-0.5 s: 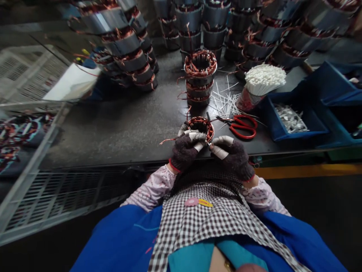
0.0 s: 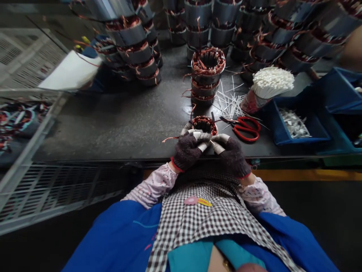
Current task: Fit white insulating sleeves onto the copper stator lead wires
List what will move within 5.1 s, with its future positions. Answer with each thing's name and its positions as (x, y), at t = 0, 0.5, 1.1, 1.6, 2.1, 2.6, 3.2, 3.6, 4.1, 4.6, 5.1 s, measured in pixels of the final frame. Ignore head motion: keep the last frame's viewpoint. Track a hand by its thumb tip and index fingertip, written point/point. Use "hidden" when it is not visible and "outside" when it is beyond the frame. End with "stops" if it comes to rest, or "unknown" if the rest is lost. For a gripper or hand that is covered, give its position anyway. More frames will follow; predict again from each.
white insulating sleeve: hidden hidden hidden hidden (276, 98) (216, 156) (214, 153) (214, 144) (211, 140) (213, 142) (215, 137)
left hand: (204, 141)/(208, 140) (206, 142)/(211, 141) (207, 145)/(209, 141) (200, 141)/(204, 139) (205, 143)/(209, 141) (200, 138)/(205, 132) (201, 134)/(202, 124) (202, 135)/(206, 129) (205, 138)/(208, 138) (208, 140)/(210, 138) (203, 140)/(208, 131)
right hand: (209, 143)/(207, 143) (210, 146)/(209, 148) (209, 142)/(210, 148) (267, 100)/(271, 101) (293, 96)/(286, 93) (219, 180)/(217, 175) (219, 167)/(213, 164) (215, 146)/(212, 145) (209, 141)/(211, 142) (211, 140)/(210, 142) (214, 143)/(211, 148)

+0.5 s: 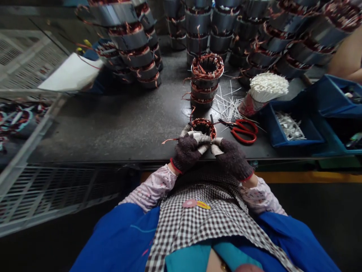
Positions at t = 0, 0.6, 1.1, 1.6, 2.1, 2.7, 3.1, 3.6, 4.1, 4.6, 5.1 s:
white insulating sleeve: hidden hidden hidden (272, 102) (215, 157) (213, 155) (213, 146) (210, 142) (212, 144) (215, 139) (209, 139)
left hand: (206, 144)/(210, 143) (207, 147)/(208, 143) (199, 143)/(203, 141) (205, 145)/(209, 143) (200, 140)/(205, 134) (201, 136)/(202, 127) (201, 137)/(205, 131) (204, 140)/(207, 140) (208, 142)/(209, 140) (203, 142)/(208, 133) (205, 147)/(210, 147)
right hand: (209, 148)/(208, 150) (208, 144)/(210, 150) (264, 104)/(268, 104) (289, 100)/(282, 96) (219, 181)/(217, 176) (219, 168)/(213, 166) (214, 147)/(211, 146) (209, 143)/(210, 144) (210, 142)/(210, 144) (213, 145)/(210, 150) (201, 142)/(200, 147)

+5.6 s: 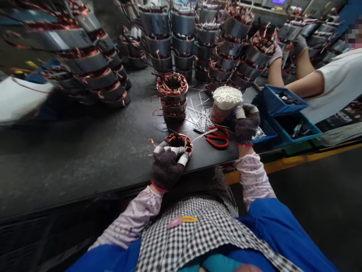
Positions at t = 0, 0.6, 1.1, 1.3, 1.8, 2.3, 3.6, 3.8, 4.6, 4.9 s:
white insulating sleeve: hidden hidden hidden (238, 108) (199, 161) (192, 165) (187, 154) (190, 157) (190, 161) hidden
left hand: (185, 155)/(191, 145) (178, 155)/(184, 151) (181, 153)/(187, 149) (180, 151)/(186, 150) (178, 152)/(182, 150) (179, 151)/(183, 137) (183, 154)/(186, 152) (183, 156)/(186, 153) (186, 156)/(188, 155) (192, 164)/(191, 158)
right hand: (236, 106)/(237, 108) (230, 104)/(230, 103) (231, 103)/(231, 103) (242, 107)/(240, 107) (206, 184)/(200, 182) (199, 178)/(192, 178) (186, 155)/(184, 155) (188, 154)/(187, 156) (188, 159)/(193, 165) (180, 135)/(183, 146)

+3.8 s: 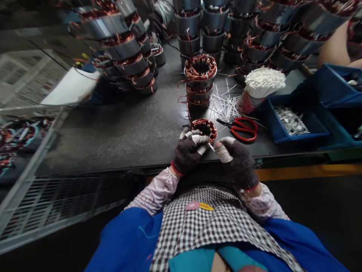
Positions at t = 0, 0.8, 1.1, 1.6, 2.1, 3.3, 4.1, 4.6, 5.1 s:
copper-wound stator: (203, 132) (205, 135) (204, 134) (204, 134) (204, 135) (205, 135) (190, 68) (190, 65) (189, 63)
red-handled scissors: (240, 128) (240, 128) (240, 128) (240, 136) (240, 142) (238, 148) (230, 128) (230, 129) (228, 129)
left hand: (204, 144)/(207, 142) (206, 145)/(208, 144) (212, 153)/(212, 148) (210, 142)/(210, 137) (199, 147)/(197, 133) (195, 146)/(194, 132) (205, 91)/(192, 70) unknown
right hand: (210, 143)/(208, 145) (210, 147)/(213, 154) (204, 122)/(205, 134) unknown

